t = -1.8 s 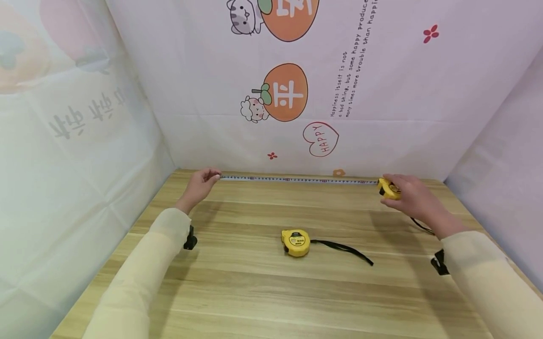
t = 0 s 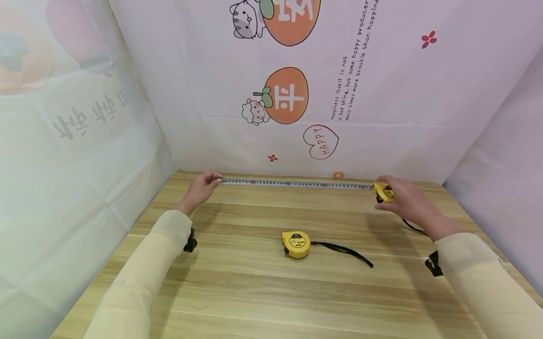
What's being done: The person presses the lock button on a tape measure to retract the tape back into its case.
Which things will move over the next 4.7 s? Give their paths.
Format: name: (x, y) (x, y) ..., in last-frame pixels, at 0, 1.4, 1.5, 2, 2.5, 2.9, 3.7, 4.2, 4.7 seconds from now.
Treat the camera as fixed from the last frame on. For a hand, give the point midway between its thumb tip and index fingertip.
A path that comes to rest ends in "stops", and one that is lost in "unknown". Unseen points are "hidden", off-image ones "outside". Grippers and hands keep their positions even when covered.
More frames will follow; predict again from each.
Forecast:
yellow tape measure with black strap: (385, 193) (389, 190) (390, 190) (393, 189) stops
right hand: (381, 194) (385, 192) (385, 191) (389, 189) (392, 190) (392, 191) stops

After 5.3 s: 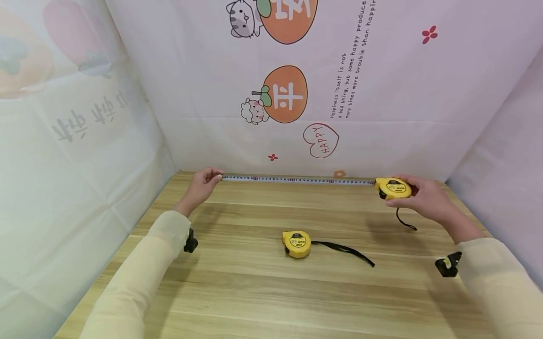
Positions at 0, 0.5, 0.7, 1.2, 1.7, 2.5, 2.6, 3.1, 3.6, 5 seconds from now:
yellow tape measure with black strap: (394, 189) (390, 191) (389, 190) (390, 190) (389, 190) (385, 190) (384, 189) (383, 189) (381, 190) (376, 188)
left hand: (228, 176) (230, 175) (231, 175) (231, 175) (231, 176) (234, 176) (234, 175) (236, 176) (238, 176) (245, 176)
right hand: (395, 190) (392, 190) (392, 190) (393, 190) (393, 189) (389, 189) (389, 189) (388, 189) (386, 189) (382, 187)

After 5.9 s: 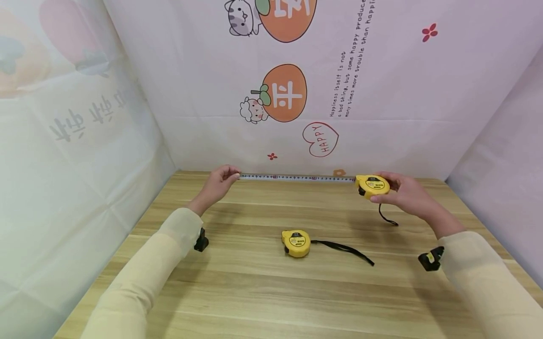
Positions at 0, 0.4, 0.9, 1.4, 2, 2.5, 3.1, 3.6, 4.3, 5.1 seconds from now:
yellow tape measure with black strap: (373, 186) (372, 186) (372, 185) (371, 186) (370, 186) (369, 185) (369, 186) (367, 186) (364, 185) (361, 185)
left hand: (245, 174) (246, 174) (247, 174) (248, 174) (250, 174) (252, 174) (256, 174) stops
right hand: (378, 185) (378, 184) (377, 185) (377, 185) (375, 184) (374, 184) (374, 185) (372, 185) (368, 184) (366, 184)

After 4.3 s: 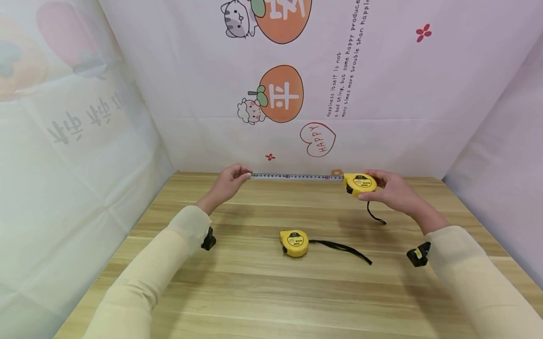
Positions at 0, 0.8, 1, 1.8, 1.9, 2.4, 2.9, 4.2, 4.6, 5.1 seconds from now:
yellow tape measure with black strap: (361, 185) (358, 184) (357, 184) (352, 183) (351, 183) (349, 183) (347, 183) (342, 183) stops
left hand: (257, 174) (258, 175) (259, 175) (260, 175) (260, 175) (262, 174) (265, 175) (271, 175) stops

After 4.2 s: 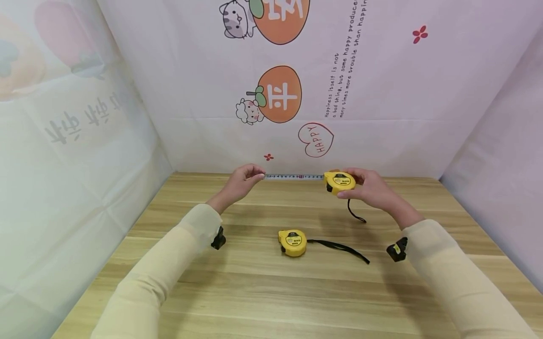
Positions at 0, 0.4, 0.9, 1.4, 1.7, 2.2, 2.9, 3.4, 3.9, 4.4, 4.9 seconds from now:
yellow tape measure with black strap: (340, 183) (338, 183) (336, 184) (334, 184) (333, 183) (329, 183) (328, 183) (327, 183) (326, 182) stops
left hand: (270, 175) (271, 175) (273, 176) (275, 176) (277, 176) (280, 176) (281, 176) (283, 176) (284, 175) (286, 176) (289, 176)
right hand: (344, 183) (341, 183) (339, 183) (337, 183) (335, 183) (333, 182) (332, 182) stops

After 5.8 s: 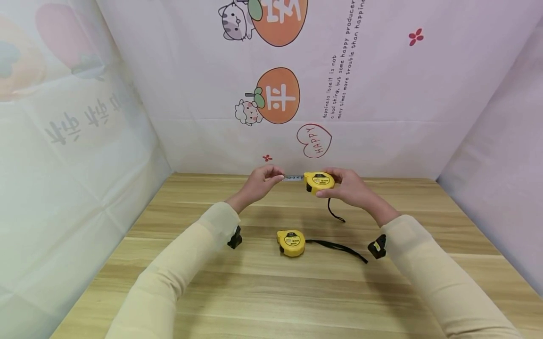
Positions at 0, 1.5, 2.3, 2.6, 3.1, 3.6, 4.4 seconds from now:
yellow tape measure with black strap: (319, 183) (313, 184) (309, 184) stops
left hand: (289, 177) (297, 178) (299, 178) (298, 179) (299, 178) (299, 178) (301, 185)

